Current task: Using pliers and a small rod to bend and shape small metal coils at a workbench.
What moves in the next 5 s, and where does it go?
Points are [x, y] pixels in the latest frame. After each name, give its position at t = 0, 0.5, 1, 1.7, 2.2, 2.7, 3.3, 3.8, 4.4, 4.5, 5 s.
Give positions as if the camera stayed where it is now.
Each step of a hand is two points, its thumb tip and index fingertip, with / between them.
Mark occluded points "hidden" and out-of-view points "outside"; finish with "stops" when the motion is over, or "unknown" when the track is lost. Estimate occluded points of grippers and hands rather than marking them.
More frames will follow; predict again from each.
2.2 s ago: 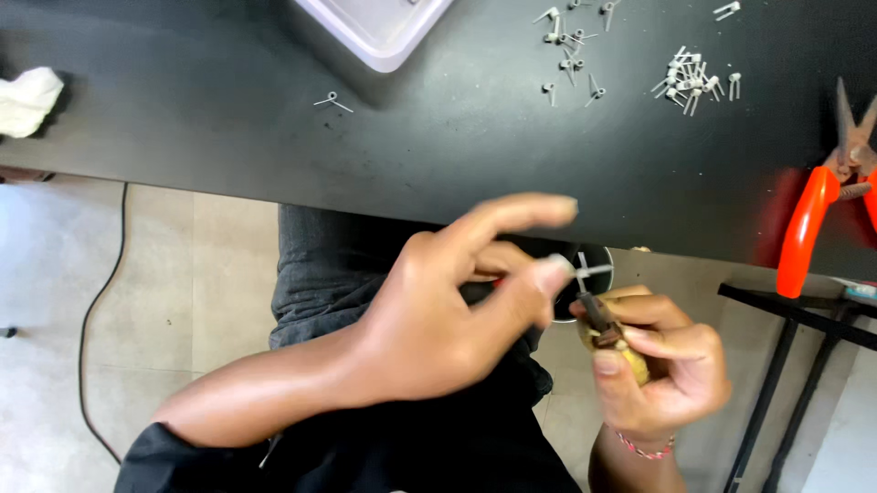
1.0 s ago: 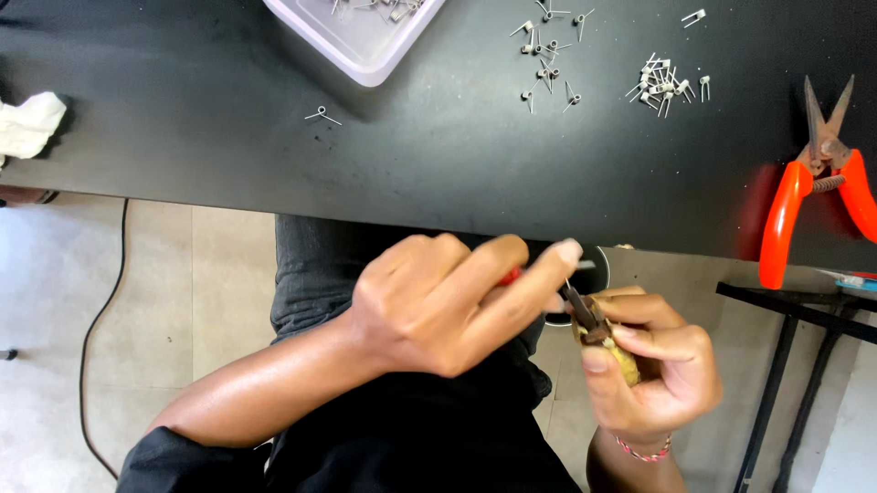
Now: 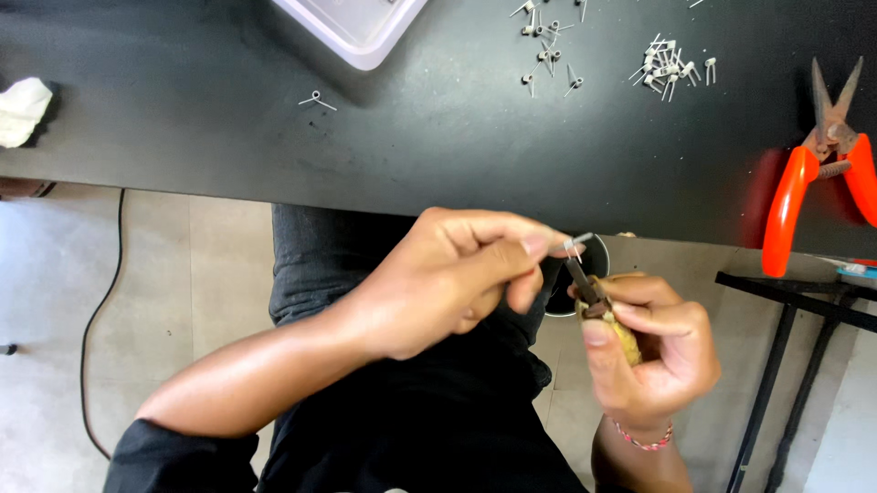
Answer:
yellow-handled pliers: [596, 308] [597, 316] [601, 332] [602, 341] [622, 356] [546, 363] [561, 352] [580, 354] [596, 325] [584, 336] [579, 350]
metal rod with red and black handle: [575, 241] [519, 256] [523, 259] [525, 270] [592, 366] [576, 361] [557, 337] [550, 352] [550, 351] [487, 328] [489, 275]
small metal coil: [570, 246] [577, 249] [579, 263] [579, 273] [583, 366] [515, 344] [519, 331] [525, 340] [534, 351] [530, 368] hidden
left hand: [541, 235]/[576, 254] [567, 280]/[573, 226] [567, 262]/[563, 251] [545, 256]/[559, 272] [571, 375]/[571, 345] [557, 328]/[551, 332] [540, 307]/[530, 314] [539, 323]/[536, 331] [535, 331]/[539, 338] [531, 355]/[523, 361] [544, 283]/[539, 300]
right hand: [590, 327]/[626, 320] [591, 333]/[627, 330] [598, 352]/[634, 346] [609, 361]/[635, 351] [636, 380]/[650, 353] [568, 376]/[531, 321] [562, 379]/[576, 356] [580, 385]/[593, 360] [613, 343]/[623, 326] [598, 350]/[611, 338] [592, 376]/[612, 357]

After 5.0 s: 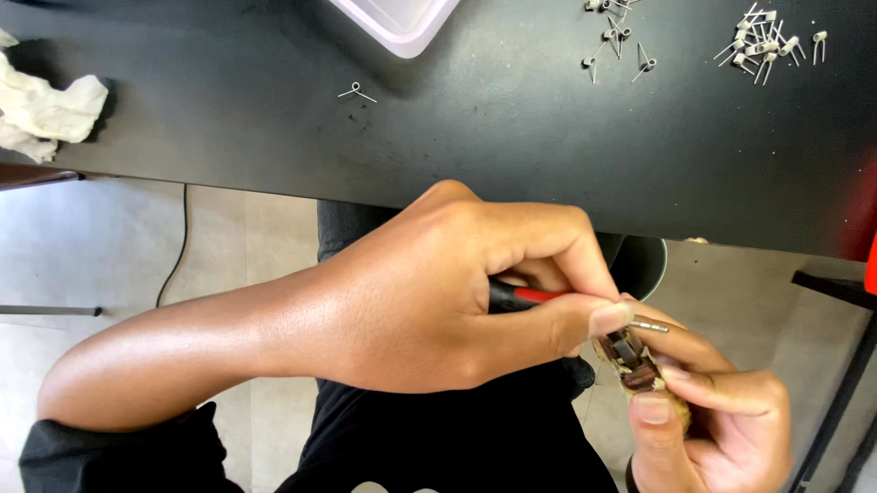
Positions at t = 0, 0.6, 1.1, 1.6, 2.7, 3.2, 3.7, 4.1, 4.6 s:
yellow-handled pliers: [637, 373] [632, 360] [649, 357] [646, 371] [665, 477] [682, 489] outside [721, 453] [616, 318]
metal rod with red and black handle: [543, 297] [560, 276] [559, 275] [561, 291] [558, 356] [565, 376] [575, 381] [583, 345] [557, 350]
small metal coil: hidden hidden hidden hidden [608, 427] [619, 414] [630, 401] [639, 390] [645, 411]
left hand: [609, 314]/[601, 329] [623, 285]/[608, 293] [635, 280]/[623, 293] [634, 298]/[616, 312] [537, 456]/[556, 386] [630, 442]/[644, 426] [637, 424]/[643, 441] [629, 415]/[682, 400] [627, 389]/[650, 393]
right hand: [652, 404]/[677, 384] [637, 392]/[676, 379] [656, 392]/[696, 373] [673, 399]/[693, 374] [623, 453]/outside [622, 429]/outside [640, 465]/[696, 471] [645, 418]/[696, 417] [575, 318]/[589, 284]

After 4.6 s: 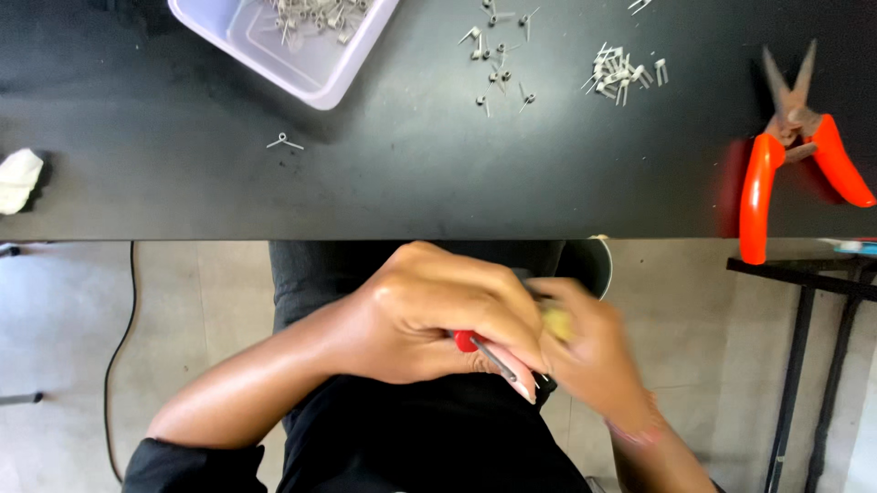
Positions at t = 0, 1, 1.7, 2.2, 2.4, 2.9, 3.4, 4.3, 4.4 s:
yellow-handled pliers: [554, 318] [514, 316] stops
metal rod with red and black handle: [467, 340] [477, 282] [506, 231] [510, 229] [509, 228] [478, 200] [408, 226] [456, 321] [456, 321]
orange-handled snips: [793, 129] [806, 198] [587, 273] [591, 270] [590, 271] [761, 191] [764, 126] [766, 134] [766, 134]
small metal coil: [543, 379] [576, 273] [604, 206] [609, 206] [608, 204] [541, 185] [482, 168] [482, 151] [502, 117]
left hand: [526, 363]/[544, 363] [554, 239]/[568, 265] [570, 184]/[589, 207] [585, 189]/[594, 203] [574, 185]/[592, 199] [474, 196]/[511, 186] [441, 191]/[463, 143] [478, 328]/[491, 326] [481, 330]/[494, 325]
right hand: [517, 323]/[525, 290] [804, 258]/[845, 172] [587, 329]/[616, 249] [594, 329]/[627, 248] [597, 330]/[630, 246] [739, 205]/[830, 137] [756, 163]/[778, 129] [504, 233]/[492, 214] [506, 223]/[511, 181]

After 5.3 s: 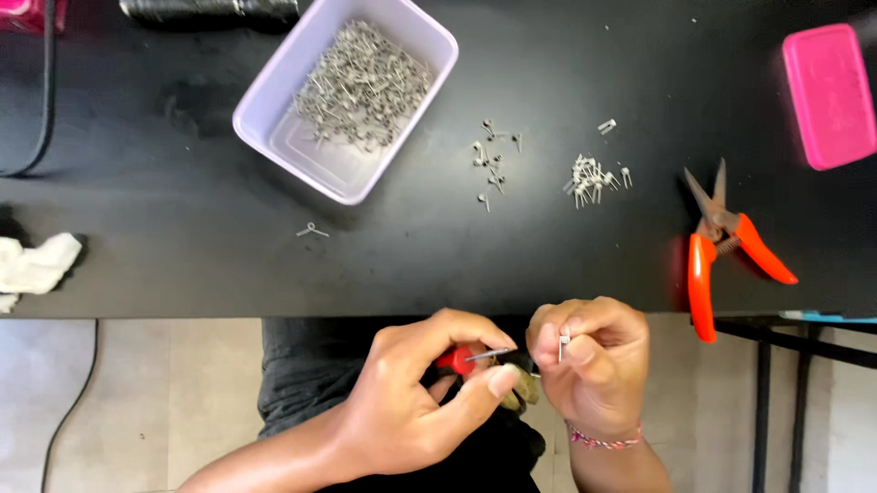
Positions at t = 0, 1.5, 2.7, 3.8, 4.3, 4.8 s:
yellow-handled pliers: [518, 386] [507, 390] [562, 398] stops
metal rod with red and black handle: [463, 360] [479, 361] [480, 345] [528, 339] stops
small metal coil: [563, 340] [541, 353] [519, 332] [530, 340] stops
left hand: [510, 371]/[505, 348] [529, 359]/[534, 347] [479, 339]/[527, 328] [504, 354]/[526, 346] stops
right hand: [573, 341]/[566, 335] [498, 397]/[496, 378] [559, 414]/[590, 411] [560, 418]/[588, 407] [573, 417]/[585, 402] [563, 420]/[590, 408]

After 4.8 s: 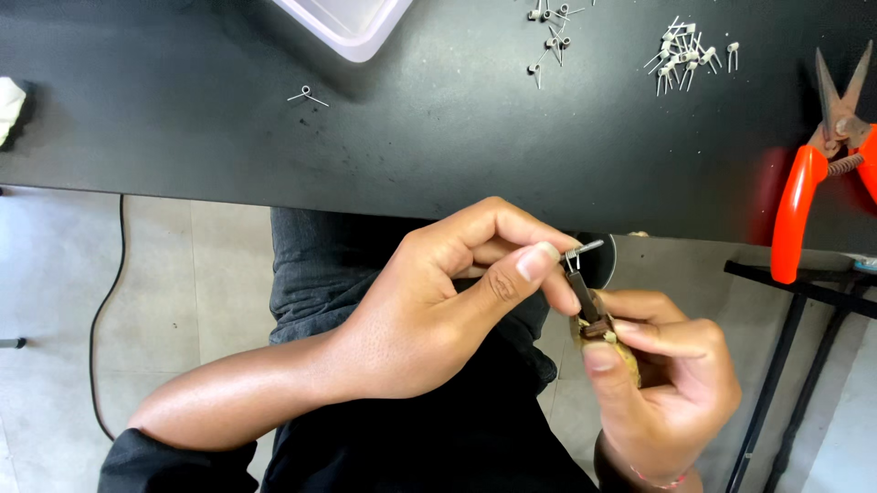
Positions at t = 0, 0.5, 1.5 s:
metal rod with red and black handle: [578, 251] [577, 234] [565, 273]
small metal coil: [571, 256] [571, 236] [563, 275]
left hand: [543, 260]/[573, 256] [560, 250]/[560, 221] [537, 274]/[572, 268]

